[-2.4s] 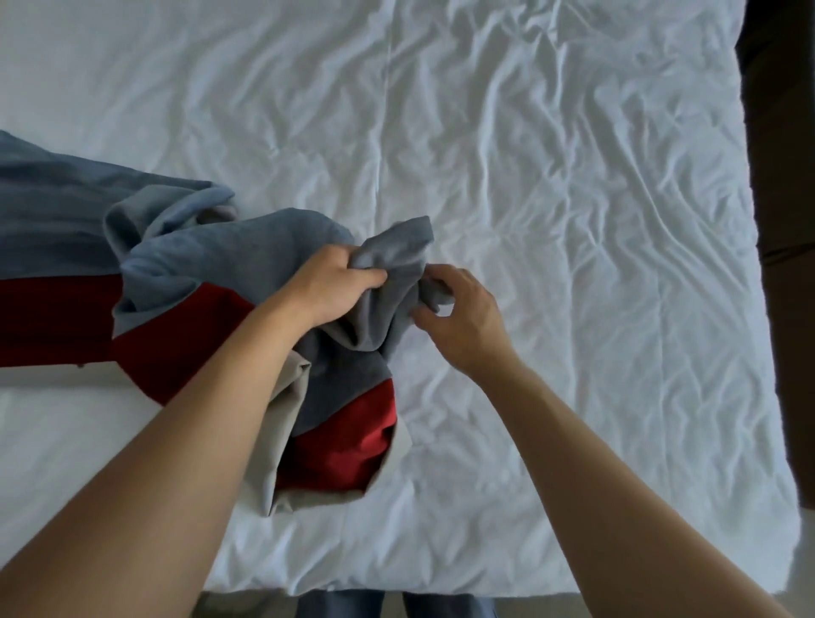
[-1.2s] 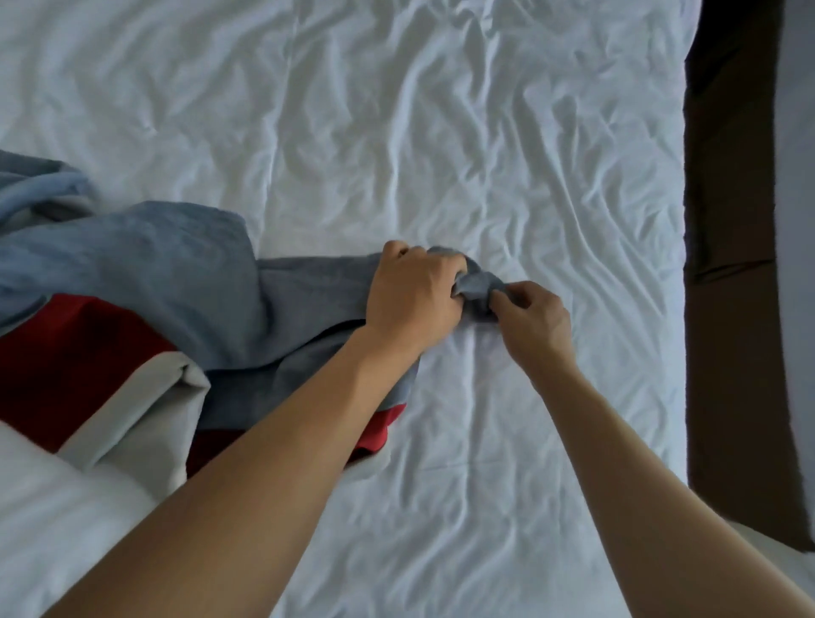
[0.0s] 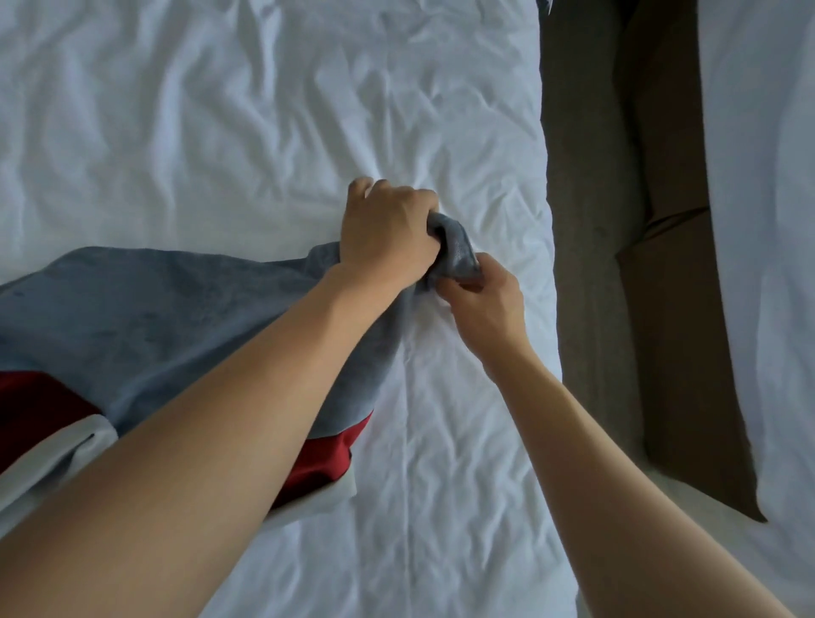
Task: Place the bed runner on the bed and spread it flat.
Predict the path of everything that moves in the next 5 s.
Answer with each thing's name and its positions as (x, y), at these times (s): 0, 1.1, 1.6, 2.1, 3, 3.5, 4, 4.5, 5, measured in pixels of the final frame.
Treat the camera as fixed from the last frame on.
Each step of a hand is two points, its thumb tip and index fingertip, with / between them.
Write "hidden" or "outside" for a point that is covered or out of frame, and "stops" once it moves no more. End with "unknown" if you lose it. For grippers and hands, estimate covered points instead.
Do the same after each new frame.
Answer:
blue-gray bed runner with red and cream stripes: (140, 350) (175, 359) (193, 358) (193, 360) (213, 367) (258, 348) (280, 361) (334, 369) (365, 360)
left hand: (423, 220)/(424, 225) (519, 309)/(508, 287) (522, 247)/(504, 256) (552, 245)/(512, 275) (571, 315)/(554, 320) (620, 271)/(605, 284) (648, 380)/(608, 365) (664, 405)/(638, 394) (670, 488)/(635, 437)
right hand: (441, 283)/(456, 289) (532, 280)/(530, 286) (469, 315)/(468, 309) (505, 289)/(507, 277) (562, 333)/(564, 313) (568, 335)/(561, 329) (660, 370)/(651, 378) (615, 428)/(625, 408) (656, 455)/(655, 456)

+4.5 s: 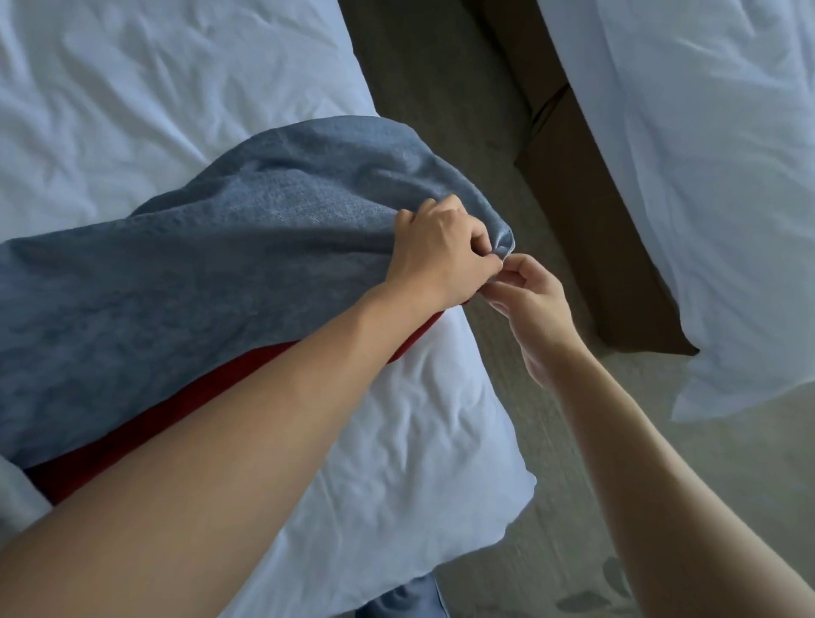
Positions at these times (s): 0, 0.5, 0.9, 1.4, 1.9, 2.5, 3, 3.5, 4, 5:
blue-gray bed runner with red and cream stripes: (153, 319) (202, 306) (190, 311) (206, 313) (116, 352) outside (25, 406) (74, 411) outside outside
left hand: (506, 250)/(486, 250) (542, 327)/(508, 296) (484, 380)/(476, 358) (500, 339)/(486, 340) (433, 389)/(435, 373) (240, 491)/(230, 464) (274, 463)/(289, 458) (352, 430)/(358, 433) (129, 497)/(116, 477) outside
right hand: (476, 291)/(482, 270) (535, 308)/(532, 308) (525, 349)/(516, 349) (541, 336)/(540, 340) (498, 364)/(492, 333) (350, 420)/(350, 412) (405, 383)/(406, 369) (402, 390)/(395, 388) (141, 498)/(134, 480) outside

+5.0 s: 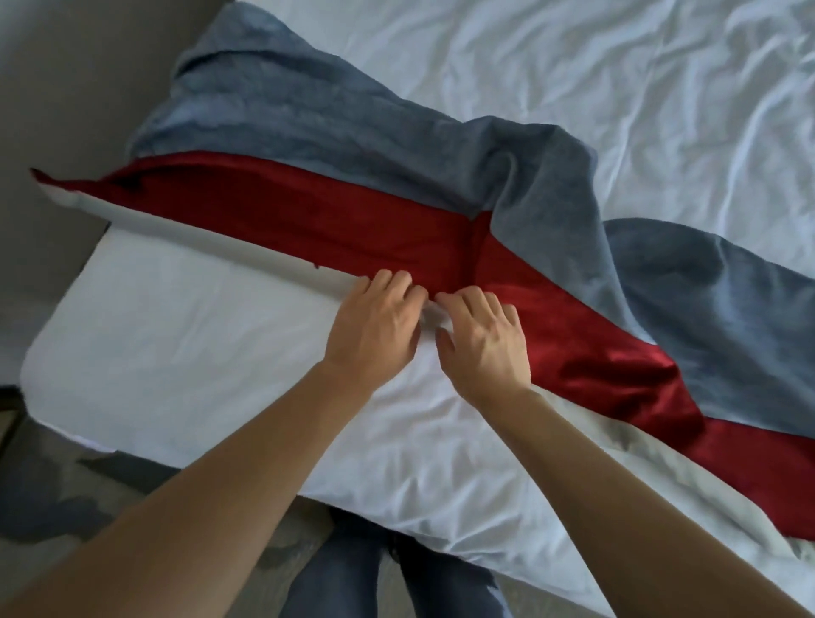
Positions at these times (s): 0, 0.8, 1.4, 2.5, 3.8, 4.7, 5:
blue-gray bed runner with red and cream stripes: (522, 242) (341, 180) (258, 131) (277, 119) (295, 133) (429, 206) (493, 254)
left hand: (415, 312)/(414, 307) (211, 250)/(214, 243) (141, 190)/(138, 195) (139, 187)/(157, 153) outside (404, 111)/(403, 111) (447, 174)/(451, 165)
right hand: (451, 328)/(445, 303) (245, 268)/(249, 257) (173, 191)/(165, 174) (204, 59)/(207, 47) (257, 4)/(271, 12) (471, 107)/(470, 130) (470, 163)/(486, 176)

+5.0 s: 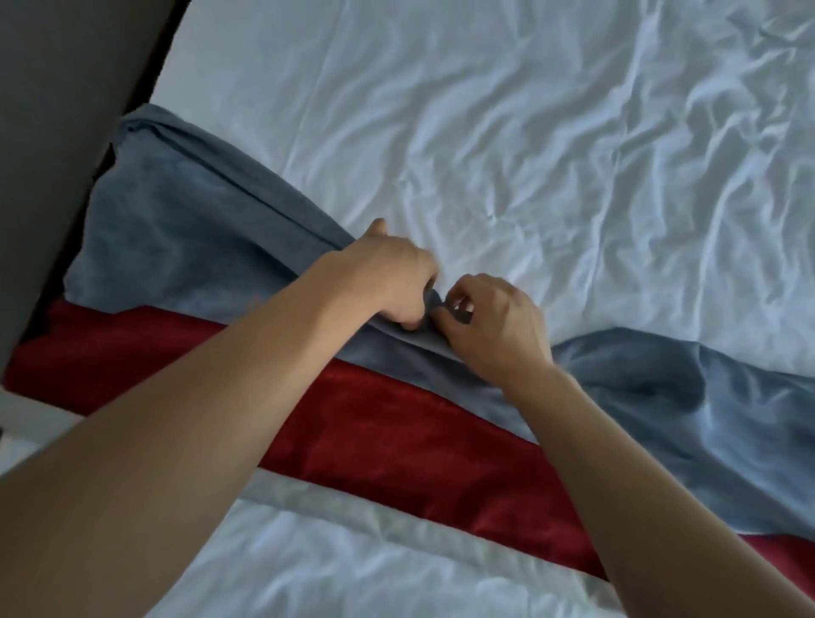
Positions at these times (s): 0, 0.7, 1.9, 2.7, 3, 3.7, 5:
blue-gray bed runner with red and cream stripes: (471, 401) (550, 413) (539, 398) (537, 373) (534, 374) (531, 381) (495, 352)
left hand: (413, 310)/(417, 295) (520, 326)/(488, 341) (554, 282)/(549, 288) (566, 234)/(558, 237) (580, 173)/(576, 179) (495, 250)/(499, 261) (401, 175)/(411, 178)
right hand: (437, 301)/(455, 309) (611, 325)/(615, 335) (574, 305)/(569, 300) (588, 239)/(579, 242) (575, 236)/(566, 245) (568, 241)/(544, 236) (505, 181)/(492, 188)

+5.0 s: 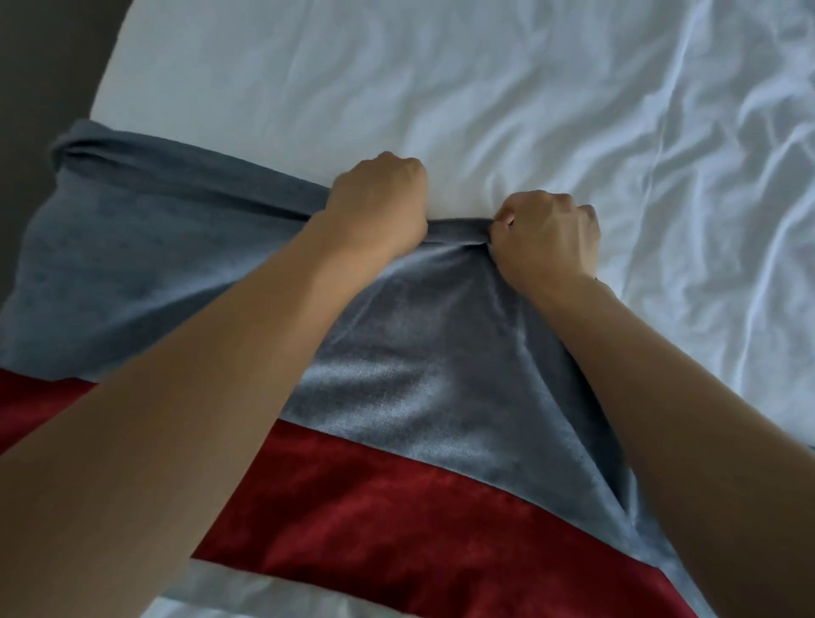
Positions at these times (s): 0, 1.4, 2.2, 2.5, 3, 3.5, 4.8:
blue-gray bed runner with red and cream stripes: (497, 427) (424, 394) (477, 425) (497, 426) (500, 422) (525, 433) (691, 497)
left hand: (389, 210)/(402, 212) (184, 123)/(222, 121) (391, 232)/(414, 198) (412, 166)/(415, 169) (448, 182)/(461, 170) (581, 283)/(589, 268) (755, 332)/(761, 328)
right hand: (516, 217)/(500, 224) (368, 158)/(365, 174) (429, 252)/(442, 215) (515, 222)/(509, 226) (545, 246)/(549, 242) (630, 320)/(627, 306) (805, 387)/outside

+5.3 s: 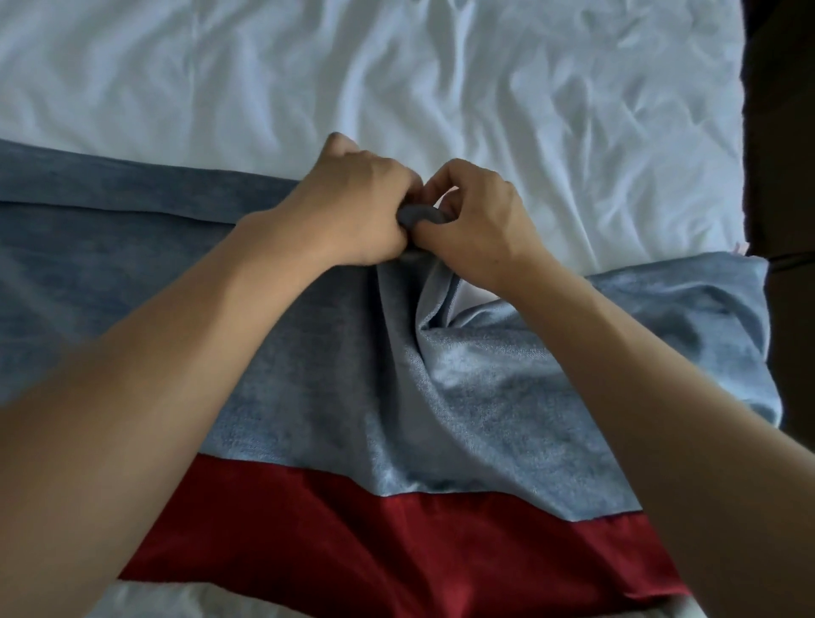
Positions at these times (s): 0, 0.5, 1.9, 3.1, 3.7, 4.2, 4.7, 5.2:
blue-gray bed runner with red and cream stripes: (306, 395) (326, 395) (452, 395) (279, 378) (183, 361) (131, 336) (69, 319) outside
left hand: (406, 212)/(408, 211) (386, 192)/(400, 199) (611, 204)/(603, 198) (360, 164)/(355, 161) (194, 235)/(205, 193) (78, 189)/(68, 120) outside outside
right hand: (412, 217)/(425, 209) (491, 249)/(509, 206) (710, 239)/(710, 234) (458, 178)/(450, 164) (230, 211)/(234, 173) (124, 209)/(155, 143) (131, 208)/(166, 143) outside

